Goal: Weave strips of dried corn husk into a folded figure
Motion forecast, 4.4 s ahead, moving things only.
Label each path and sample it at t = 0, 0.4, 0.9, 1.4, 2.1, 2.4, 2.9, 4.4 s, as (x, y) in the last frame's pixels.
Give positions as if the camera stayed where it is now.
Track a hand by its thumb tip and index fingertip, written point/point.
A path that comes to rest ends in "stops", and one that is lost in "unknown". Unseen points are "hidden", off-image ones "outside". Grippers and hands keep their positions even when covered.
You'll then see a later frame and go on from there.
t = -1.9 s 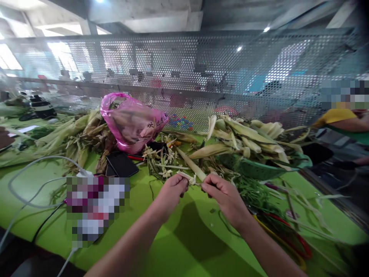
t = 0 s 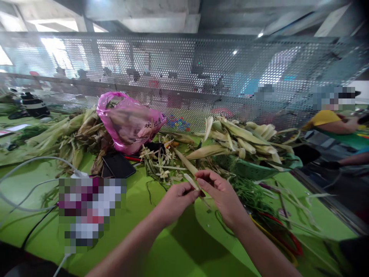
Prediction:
folded corn husk figure: (197, 189) (194, 187) (192, 184) (188, 195) (189, 184) (187, 187) (188, 186) (193, 190)
left hand: (202, 191)/(203, 198) (199, 188)/(197, 190) (195, 183)/(193, 184) (192, 182)/(189, 187) (191, 179)/(186, 183) (190, 180)/(186, 183) (189, 179)/(184, 184) (199, 195)/(200, 197)
right hand: (197, 179)/(196, 177) (197, 182)/(200, 179) (200, 177)/(202, 172) (195, 184)/(194, 188) (188, 189)/(193, 192) (190, 187)/(191, 195) (192, 187)/(194, 193) (195, 185)/(194, 184)

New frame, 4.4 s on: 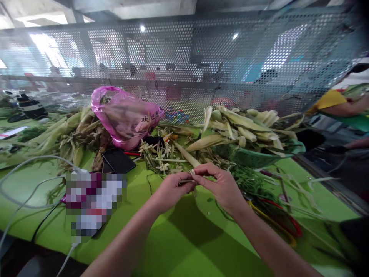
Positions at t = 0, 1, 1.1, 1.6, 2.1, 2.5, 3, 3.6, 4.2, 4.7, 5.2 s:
folded corn husk figure: (192, 181) (194, 179) (195, 181) (180, 171) (181, 172) (177, 169) (186, 175) (188, 183) (191, 182) (190, 183) (185, 179)
left hand: (198, 185)/(199, 187) (197, 176)/(194, 182) (199, 180)/(195, 185) (181, 167)/(179, 167) (183, 168)/(179, 168) (180, 165)/(179, 169) (188, 170)/(188, 173) (190, 173)/(188, 174) (193, 178)/(188, 176) (194, 178)/(191, 174) (190, 173)/(187, 172)
right hand: (194, 175)/(193, 175) (196, 172)/(199, 176) (197, 172)/(199, 176) (185, 178)/(183, 179) (178, 184)/(181, 189) (180, 183)/(183, 190) (190, 175)/(193, 178) (189, 174)/(192, 179) (195, 172)/(198, 174) (192, 174)/(192, 177) (188, 178)/(190, 180)

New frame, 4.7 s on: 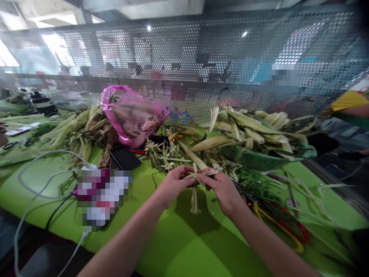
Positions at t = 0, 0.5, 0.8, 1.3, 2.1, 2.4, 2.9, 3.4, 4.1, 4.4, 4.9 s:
folded corn husk figure: (195, 182) (190, 178) (190, 178) (190, 180) (195, 179) (195, 180) (193, 190) (198, 204) (200, 206) (196, 208) (198, 209)
left hand: (200, 177)/(196, 173) (196, 172)/(192, 171) (195, 172)/(193, 172) (195, 173)/(190, 173) (195, 183)/(194, 181) (200, 188)/(195, 184) (200, 194)/(194, 191) (195, 220)/(190, 210) (195, 221)/(194, 211) (189, 212)/(190, 210) (194, 224)/(193, 214)
right hand: (197, 174)/(198, 176) (193, 177)/(195, 179) (192, 178)/(195, 183) (195, 180)/(199, 183) (197, 175)/(199, 177) (197, 175)/(203, 180) (193, 193)/(199, 188) (202, 204)/(207, 201) stops

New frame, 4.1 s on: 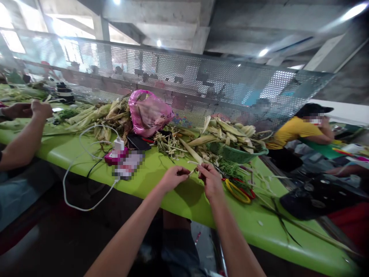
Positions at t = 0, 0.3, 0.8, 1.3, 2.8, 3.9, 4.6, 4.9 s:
folded corn husk figure: (195, 170) (192, 171) (194, 171) (193, 169) (196, 161) (198, 157) (198, 159) (195, 161)
left hand: (191, 178)/(191, 174) (187, 174)/(188, 174) (190, 180)/(190, 175) (191, 176)/(188, 175) (198, 158)/(197, 158) (199, 154)/(195, 156) (197, 155)/(195, 157) (197, 157)/(194, 158)
right hand: (197, 166)/(201, 167) (197, 166)/(200, 167) (197, 166)/(200, 167) (196, 166)/(198, 168) (200, 161)/(200, 157) (198, 161)/(199, 160) (201, 160)/(203, 156) (202, 161)/(199, 157)

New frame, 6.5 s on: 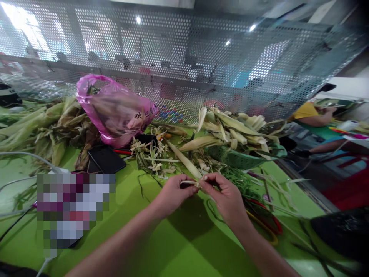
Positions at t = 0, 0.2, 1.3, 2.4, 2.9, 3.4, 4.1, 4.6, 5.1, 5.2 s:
folded corn husk figure: (195, 185) (197, 186) (199, 184) (191, 177) (195, 188) (192, 185) (193, 182) (188, 180) (187, 173) (187, 172)
left hand: (201, 188)/(196, 188) (202, 192)/(195, 189) (199, 181)/(196, 177) (189, 174)/(184, 176) (195, 182)/(191, 183) (195, 187)/(195, 187) (192, 177)/(189, 178) (188, 178)/(184, 180) unknown
right hand: (201, 181)/(202, 183) (204, 179)/(205, 180) (205, 179)/(206, 180) (187, 189)/(191, 192) (200, 181)/(201, 182) (199, 182)/(199, 177) (191, 186)/(192, 179) (188, 193)/(189, 194) (139, 214)/(139, 207) (115, 223)/(112, 219)

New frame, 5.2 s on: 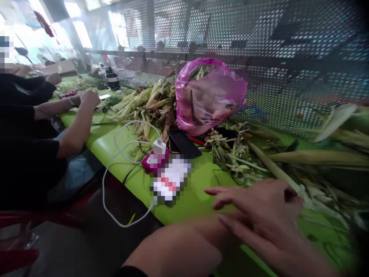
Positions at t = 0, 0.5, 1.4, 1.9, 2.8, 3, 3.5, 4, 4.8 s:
folded corn husk figure: (301, 196) (298, 193) (295, 186) (302, 198) (319, 211) (321, 212) (315, 213) (320, 220) (314, 261)
left hand: (296, 199)/(294, 196) (299, 201)/(304, 195) (295, 182)/(283, 183) (306, 194)/(292, 194) (315, 203)/(304, 203) (325, 211)/(317, 213) (315, 214)/(316, 216) (317, 221)/(322, 221) (310, 247)/(315, 250)
right hand: (225, 215)/(218, 209) (186, 200)/(174, 188) (310, 219)/(304, 214) (297, 209)/(299, 213) (318, 213)/(312, 205) (331, 213)/(326, 205) (331, 214)/(330, 214) (336, 217)/(332, 217) outside

